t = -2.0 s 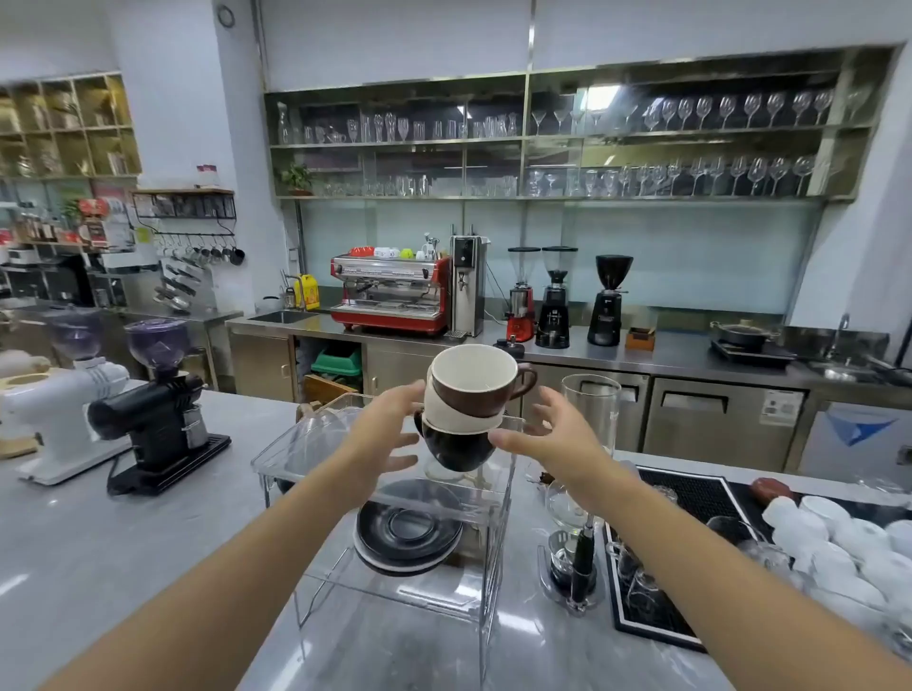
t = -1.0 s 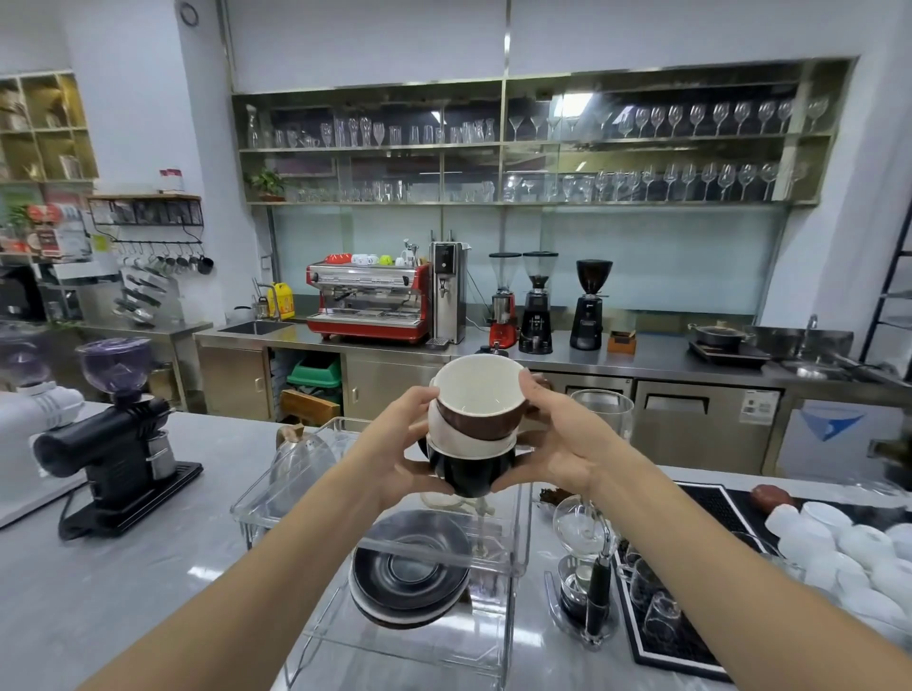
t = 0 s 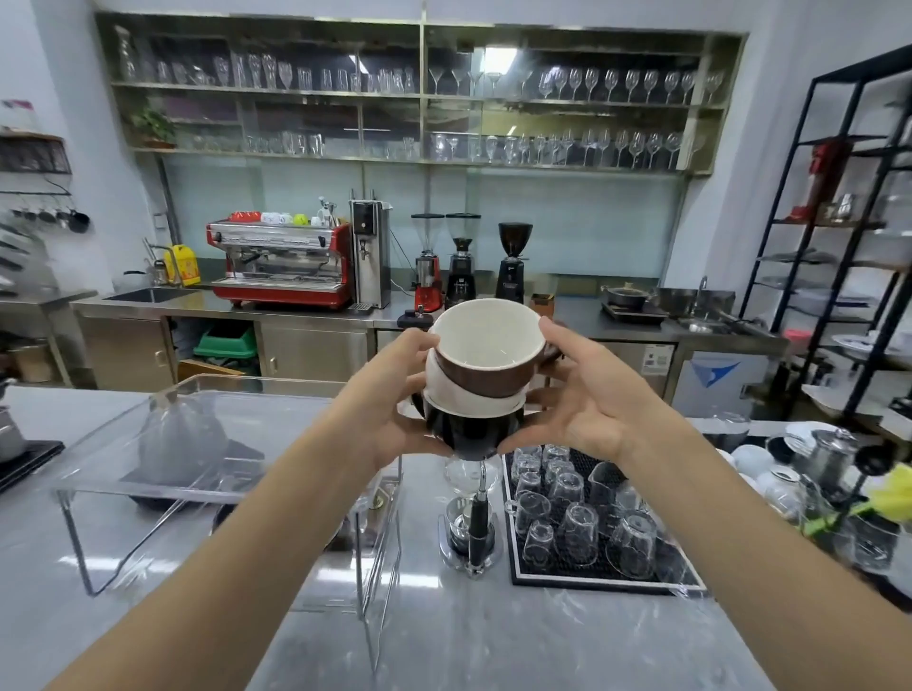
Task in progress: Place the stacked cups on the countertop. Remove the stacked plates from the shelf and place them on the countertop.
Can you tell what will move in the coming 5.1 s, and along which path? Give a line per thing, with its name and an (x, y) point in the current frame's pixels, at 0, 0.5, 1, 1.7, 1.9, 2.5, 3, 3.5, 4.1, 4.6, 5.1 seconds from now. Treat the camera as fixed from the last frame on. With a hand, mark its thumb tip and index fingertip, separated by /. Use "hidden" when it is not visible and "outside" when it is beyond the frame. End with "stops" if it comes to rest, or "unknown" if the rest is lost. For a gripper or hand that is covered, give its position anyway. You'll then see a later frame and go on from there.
brown cup with white interior: (487, 346) (521, 464) (505, 546) (483, 566) (478, 571) (482, 579) stops
white cup: (470, 399) (504, 513) (494, 596) (473, 620) (469, 625) (466, 636) (466, 639) (459, 612) stops
black cup: (472, 433) (502, 543) (493, 623) (473, 644) (469, 647) (466, 655) (464, 657) (458, 641) stops
left hand: (442, 351)/(452, 357) (481, 453)/(482, 472) (469, 533)/(465, 542) (447, 555)/(448, 560) (446, 559)/(445, 570) (440, 573)/(444, 578) (447, 576)/(449, 578) (421, 596)/(446, 586) outside (107, 683)/(173, 647) (103, 556)/(170, 531)
right hand: (529, 331)/(512, 355) (560, 450)/(535, 467) (540, 531)/(519, 545) (515, 549)/(500, 554) (511, 555)/(494, 560) (515, 560)/(499, 566) (516, 562)/(494, 569) (537, 575)/(504, 585) outside (301, 643)/(290, 614) (282, 540)/(304, 508)

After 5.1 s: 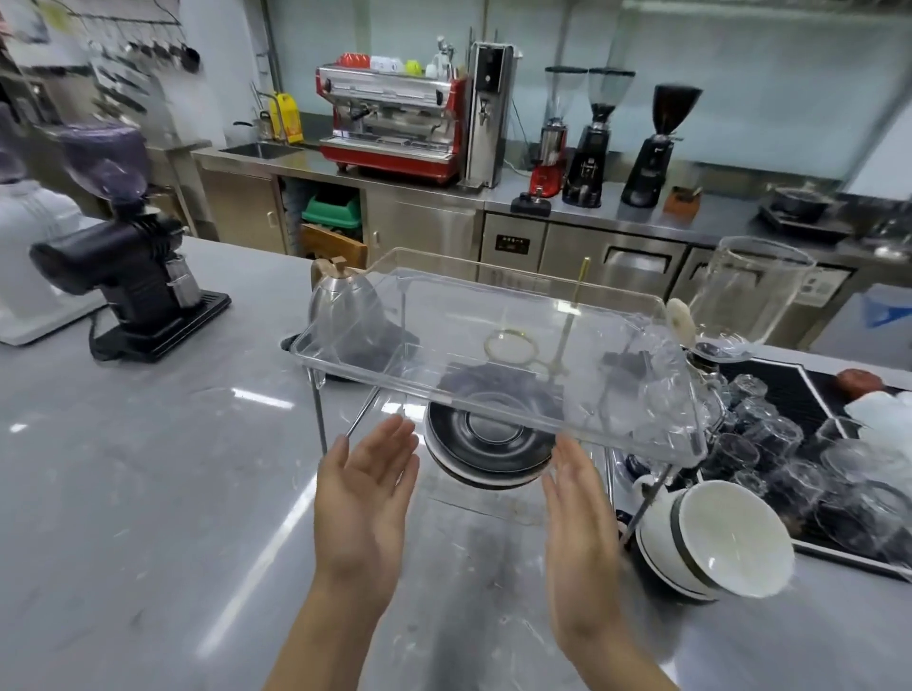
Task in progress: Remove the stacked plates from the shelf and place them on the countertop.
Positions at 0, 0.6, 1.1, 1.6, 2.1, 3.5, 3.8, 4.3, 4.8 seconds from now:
black saucer: (493, 423) (492, 419) (492, 419) (493, 425) (491, 433) (480, 653) outside outside outside
white saucer: (484, 479) (484, 482) (484, 484) (482, 490) (479, 502) outside outside outside outside
brown saucer: (484, 486) (484, 491) (483, 492) (482, 498) (478, 511) hidden hidden hidden hidden
left hand: (348, 437)/(402, 422) (408, 375)/(435, 370) (431, 375)/(455, 371) (393, 376)/(439, 380) (379, 384)/(436, 390) (325, 607)/(404, 601) (374, 631)/(446, 633) (501, 620)/(562, 634) (671, 675)/(701, 655)
right hand: (553, 467)/(555, 429) (568, 398)/(563, 380) (558, 422)/(539, 422) (557, 423)/(532, 415) (566, 411)/(555, 390) (573, 652)/(561, 597) outside/(599, 644) outside/(705, 674) outside

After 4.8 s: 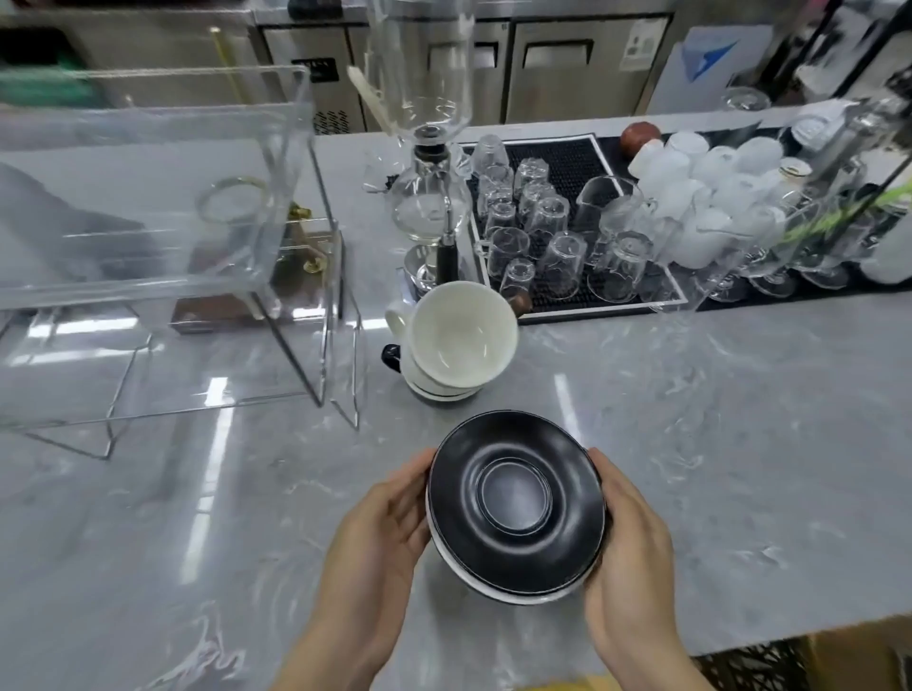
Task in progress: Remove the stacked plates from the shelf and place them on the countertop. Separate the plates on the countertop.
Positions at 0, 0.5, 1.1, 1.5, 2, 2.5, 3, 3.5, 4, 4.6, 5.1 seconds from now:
black saucer: (516, 499) (614, 456) (608, 409) (597, 377) (594, 361) (589, 353) (586, 346) (587, 346) (589, 346) (591, 345) (598, 348)
white saucer: (510, 597) (621, 540) (616, 480) (605, 441) (603, 422) (598, 412) (595, 405) (594, 403) (596, 403) (598, 402) (606, 409)
left hand: (409, 483)/(442, 453) (530, 442)/(541, 418) (539, 417)/(540, 385) (538, 391)/(534, 360) (538, 378)/(530, 349) (535, 370)/(535, 337) (535, 362)/(534, 330) (535, 363)/(533, 334) (535, 385)/(532, 371) (542, 363)/(543, 372) (548, 368)/(551, 376)
right hand: (586, 474)/(557, 454) (674, 440)/(651, 413) (665, 395)/(660, 364) (648, 361)/(642, 334) (644, 345)/(638, 314) (641, 333)/(632, 303) (640, 328)/(628, 301) (641, 324)/(631, 297) (647, 327)/(635, 316) (636, 326)/(639, 336) (647, 327)/(639, 331)

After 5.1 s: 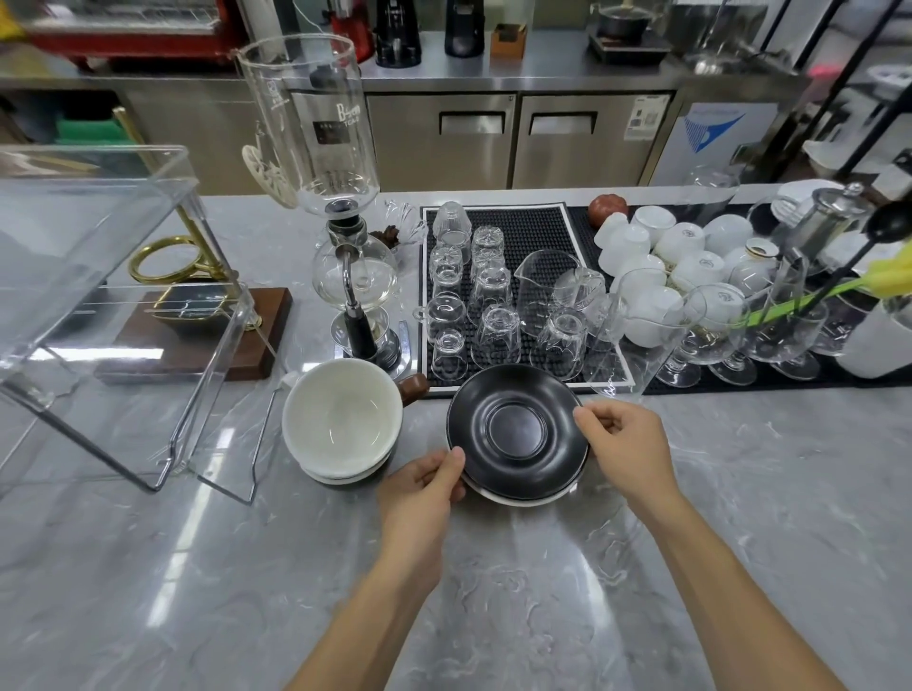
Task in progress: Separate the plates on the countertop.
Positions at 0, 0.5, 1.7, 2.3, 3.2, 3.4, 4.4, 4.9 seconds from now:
black saucer: (517, 432) (510, 491) (340, 601) (309, 611) (309, 611) (310, 610) (426, 597) (507, 605)
white saucer: (517, 503) (508, 594) outside outside (279, 649) stops
left hand: (459, 451)/(462, 460) (437, 515)/(443, 523) (239, 666)/(248, 674) (199, 675)/(206, 681) (199, 674)/(186, 690) (211, 654)/(186, 690) (337, 619)/(307, 660) (431, 613)/(401, 641)
right hand: (574, 411)/(567, 415) (580, 480)/(573, 480) (401, 573)/(399, 581) (370, 585)/(372, 588) (357, 577)/(398, 610) (357, 575)/(394, 610) (483, 572)/(541, 617) (568, 590)/(621, 643)

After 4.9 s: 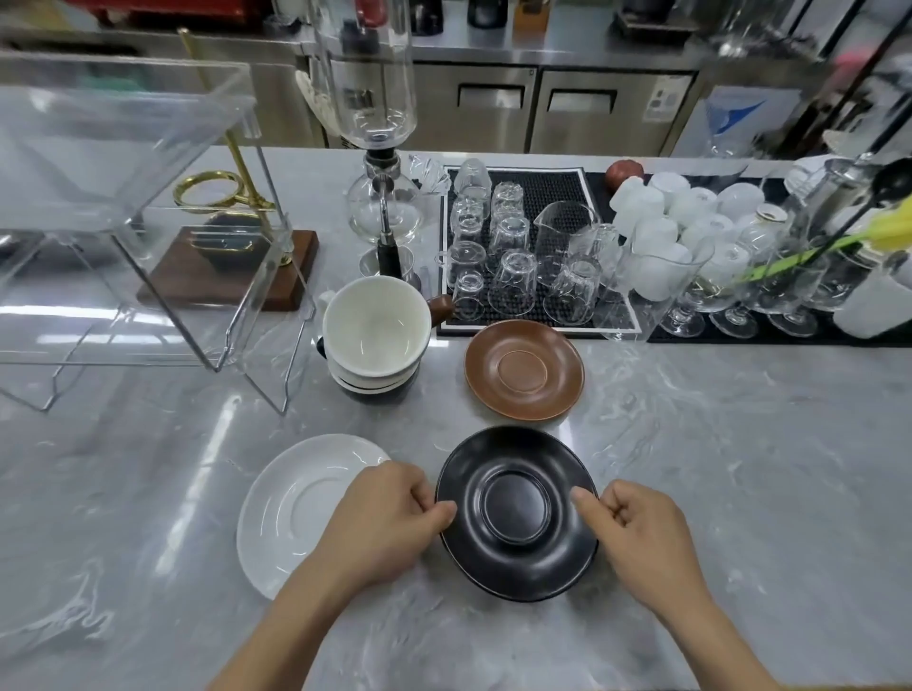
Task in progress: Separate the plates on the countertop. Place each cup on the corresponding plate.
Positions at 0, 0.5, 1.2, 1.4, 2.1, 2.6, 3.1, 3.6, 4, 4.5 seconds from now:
black saucer: (516, 510) (536, 515) stops
left hand: (450, 503)/(424, 522) (471, 505)/(448, 520) (475, 508)/(460, 527) (477, 508)/(460, 527) (469, 487)/(448, 494) (420, 489)/(390, 444) (331, 441)/(342, 406) (353, 389)/(322, 337) (405, 381)/(330, 305) (411, 376)/(351, 295)
right hand: (573, 494)/(618, 535) (591, 497)/(632, 538) (593, 497)/(631, 535) (592, 498)/(633, 537) (549, 489)/(563, 477) (450, 486)/(465, 400) (416, 420)/(439, 335) (395, 364)/(425, 275) (403, 375)/(406, 274) (412, 375)/(400, 282)

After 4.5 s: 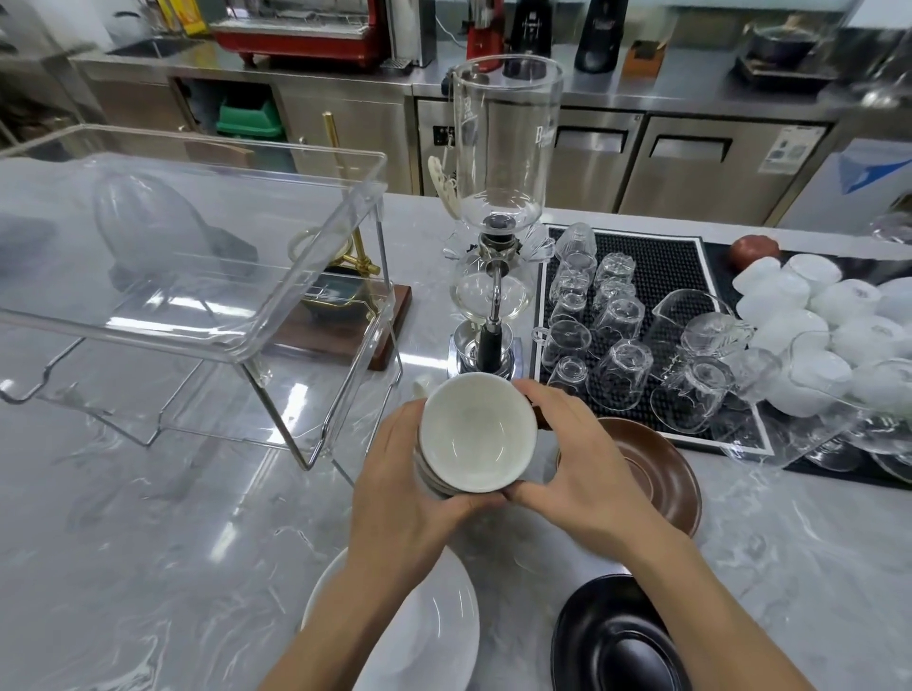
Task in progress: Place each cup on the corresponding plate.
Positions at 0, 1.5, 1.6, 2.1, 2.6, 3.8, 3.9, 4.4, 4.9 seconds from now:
brown cup with white interior: (477, 433) (657, 457) (661, 457) (639, 452) (642, 462) stops
left hand: (507, 502)/(454, 404) (680, 543)/(637, 421) (681, 539)/(654, 423) (643, 506)/(636, 421) (654, 518)/(641, 429) (655, 518)/(637, 443) (654, 518)/(631, 438) (558, 536)/(513, 458) (483, 507)/(423, 429)
right hand: (504, 490)/(504, 384) (679, 540)/(694, 420) (681, 538)/(694, 423) (655, 508)/(674, 423) (660, 517)/(673, 434) (666, 520)/(688, 438) (671, 513)/(703, 432) (569, 530)/(590, 430) (472, 500)/(494, 393)

